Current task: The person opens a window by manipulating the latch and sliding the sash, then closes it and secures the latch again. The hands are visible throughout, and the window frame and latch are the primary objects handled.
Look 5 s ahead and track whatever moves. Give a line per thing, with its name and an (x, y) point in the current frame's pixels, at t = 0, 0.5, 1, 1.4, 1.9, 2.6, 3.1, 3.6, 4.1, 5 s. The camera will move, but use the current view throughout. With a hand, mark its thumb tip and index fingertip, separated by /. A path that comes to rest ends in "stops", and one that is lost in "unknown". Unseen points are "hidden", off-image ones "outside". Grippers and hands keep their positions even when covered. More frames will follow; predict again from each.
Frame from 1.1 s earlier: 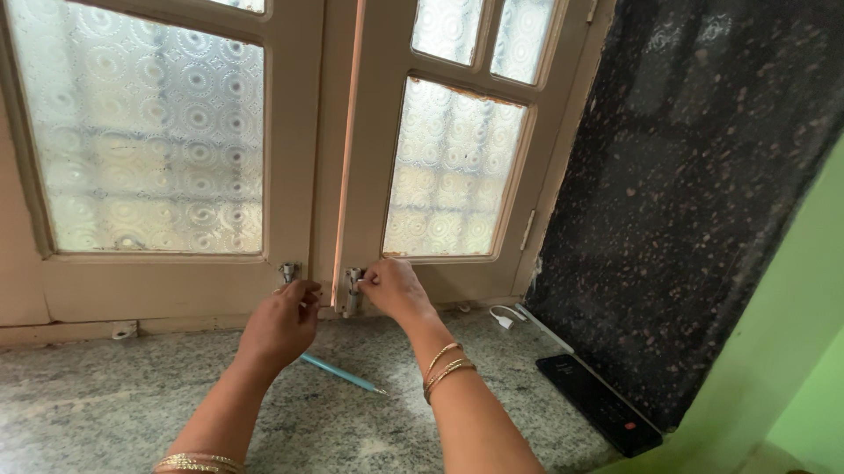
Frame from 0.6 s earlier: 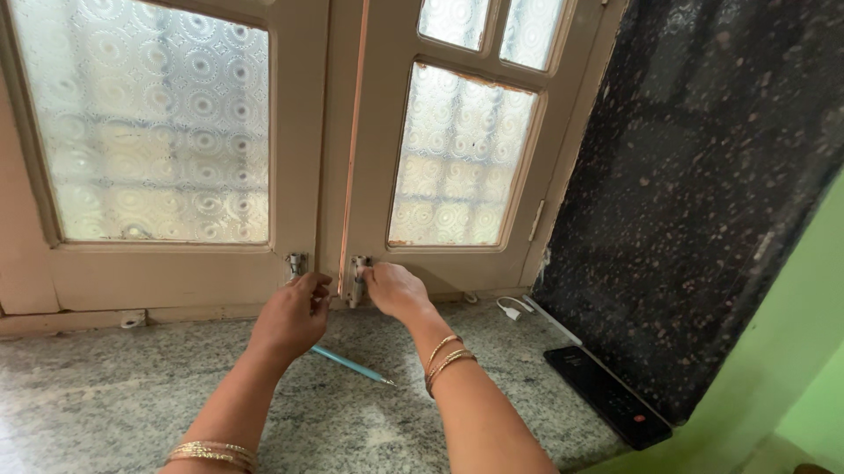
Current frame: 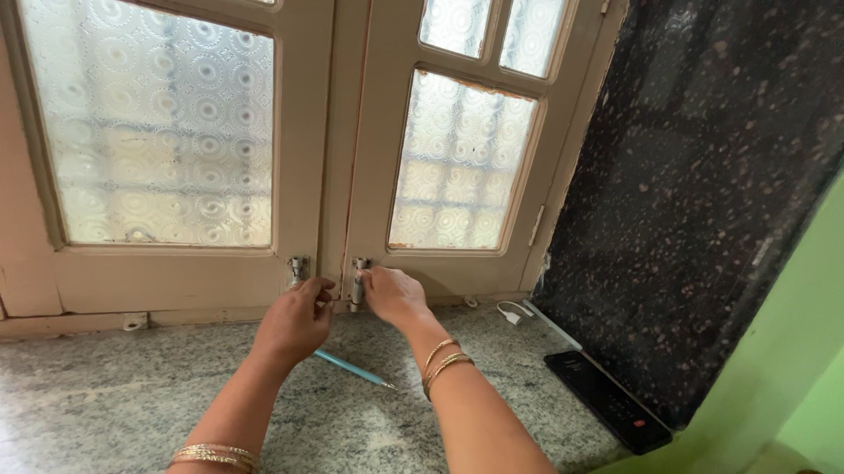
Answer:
left hand: (326, 306)/(329, 286) (327, 307)/(330, 287) (329, 310)/(332, 289) (327, 311)/(331, 290) (322, 310)/(325, 289) (321, 306)/(324, 284) (323, 309)/(326, 287) (325, 311)/(327, 289) (324, 313)/(328, 290) (304, 275)/(294, 265)
right hand: (363, 272)/(373, 287) (358, 272)/(370, 291) (353, 277)/(365, 293) (354, 277)/(366, 288) (356, 276)/(367, 288) (358, 286)/(374, 289) (358, 299)/(374, 305) (360, 302)/(369, 303) (355, 301)/(367, 303) (362, 297)/(369, 301)

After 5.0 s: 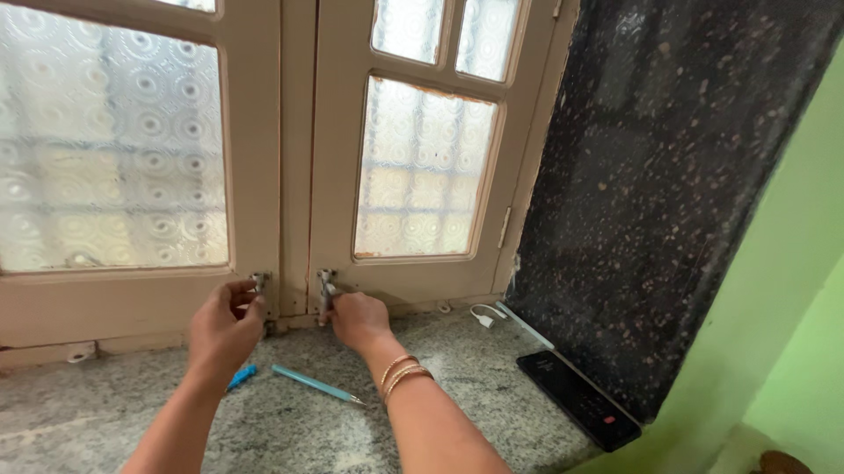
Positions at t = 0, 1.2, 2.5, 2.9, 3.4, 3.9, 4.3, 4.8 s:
left hand: (261, 294)/(251, 285) (256, 311)/(251, 295) (264, 315)/(258, 294) (264, 317)/(258, 296) (268, 320)/(262, 296) (270, 325)/(262, 301) (257, 322)/(251, 310) (260, 320)/(245, 292)
right hand: (327, 313)/(336, 316) (329, 307)/(344, 295) (320, 290)/(338, 299) (330, 281)/(329, 291) (331, 285)/(328, 293) (331, 287)/(327, 288) (329, 286)/(335, 297) (325, 297)/(338, 284)

